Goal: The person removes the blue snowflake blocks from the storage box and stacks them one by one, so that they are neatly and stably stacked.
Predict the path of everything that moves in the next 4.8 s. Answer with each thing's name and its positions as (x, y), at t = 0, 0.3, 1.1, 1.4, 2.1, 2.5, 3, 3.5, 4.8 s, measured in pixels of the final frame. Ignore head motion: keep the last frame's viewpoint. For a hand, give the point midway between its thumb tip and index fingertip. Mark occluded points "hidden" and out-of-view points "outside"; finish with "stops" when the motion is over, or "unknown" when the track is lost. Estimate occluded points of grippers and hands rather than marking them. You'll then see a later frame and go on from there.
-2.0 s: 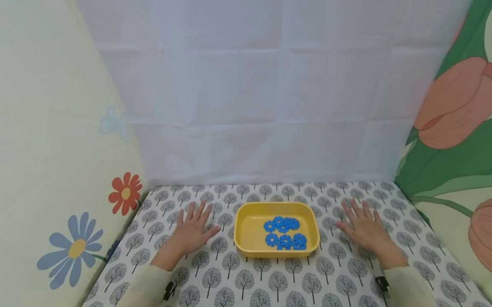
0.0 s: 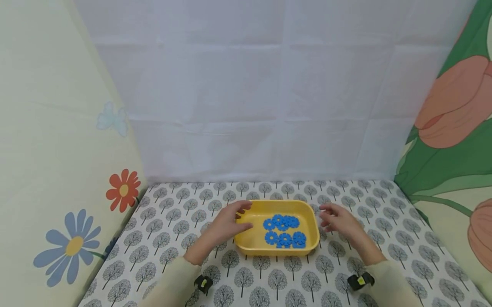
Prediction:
left hand: (237, 212) (242, 213) (254, 216) (260, 219) (268, 225) (267, 225) (268, 225) (268, 225) (271, 222)
right hand: (302, 210) (300, 212) (295, 217) stops

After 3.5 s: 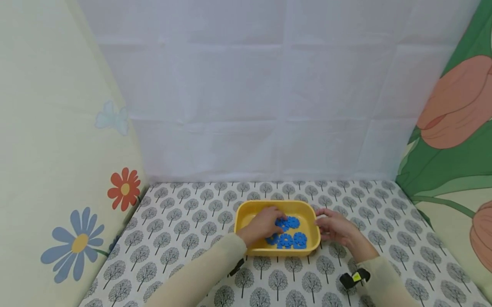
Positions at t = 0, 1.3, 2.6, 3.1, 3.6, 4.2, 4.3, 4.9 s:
blue snowflake block: (283, 225) hidden hidden (277, 219) (275, 217) (273, 216) (271, 216) (263, 214)
left hand: (269, 225) (272, 222) (270, 225) (263, 223) (260, 219) (258, 218) (257, 217) (248, 214)

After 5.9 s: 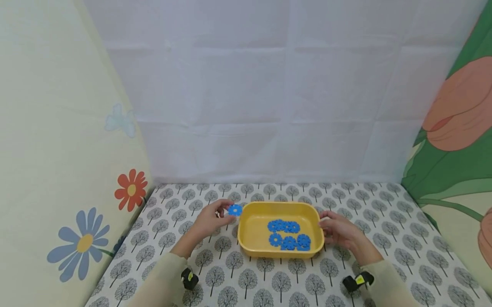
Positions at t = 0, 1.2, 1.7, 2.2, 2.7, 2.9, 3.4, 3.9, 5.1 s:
blue snowflake block: (235, 210) (221, 225) stops
left hand: (220, 209) (207, 224) (206, 223) (220, 208) (242, 207) (251, 207) (268, 214) (280, 220) (288, 236)

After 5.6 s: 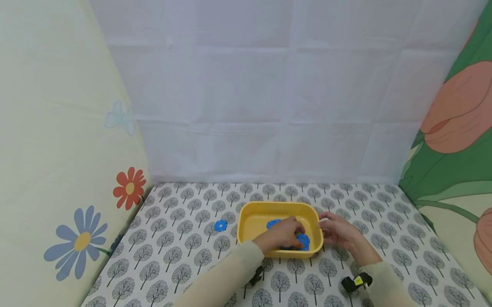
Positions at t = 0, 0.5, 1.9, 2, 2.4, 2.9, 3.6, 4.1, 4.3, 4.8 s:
blue snowflake block: (303, 240) (304, 240) (283, 222) (279, 220) (264, 215) (248, 210) (228, 210) (222, 217) (221, 222) (220, 223)
left hand: (288, 239) (289, 240) (269, 223) (265, 221) (250, 215) (233, 210) (213, 209) (208, 216) (206, 220) (206, 222)

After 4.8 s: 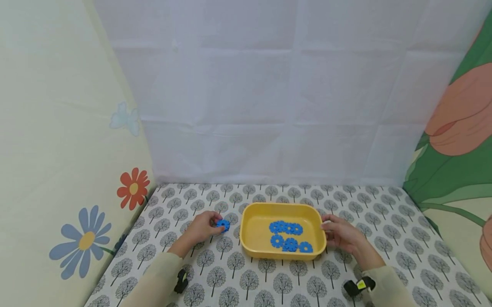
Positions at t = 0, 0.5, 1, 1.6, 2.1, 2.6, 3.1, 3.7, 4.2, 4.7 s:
left hand: (209, 223) (209, 224) (215, 214) (238, 209) (251, 214) (260, 219) (266, 223) stops

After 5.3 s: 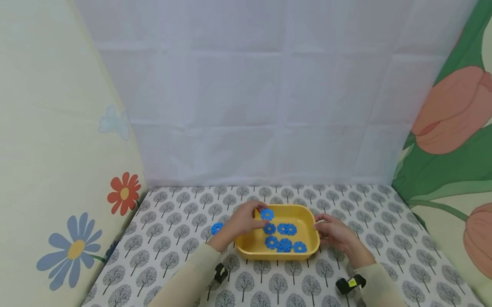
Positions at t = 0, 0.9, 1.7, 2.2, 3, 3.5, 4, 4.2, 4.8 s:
blue snowflake block: (267, 214) (236, 214) (218, 218) (218, 224) (217, 226) (217, 226) (217, 228) (217, 228) hidden
left hand: (253, 214) (222, 213) (205, 216) (203, 222) (203, 226) (204, 226) (207, 216) (214, 211) (234, 210)

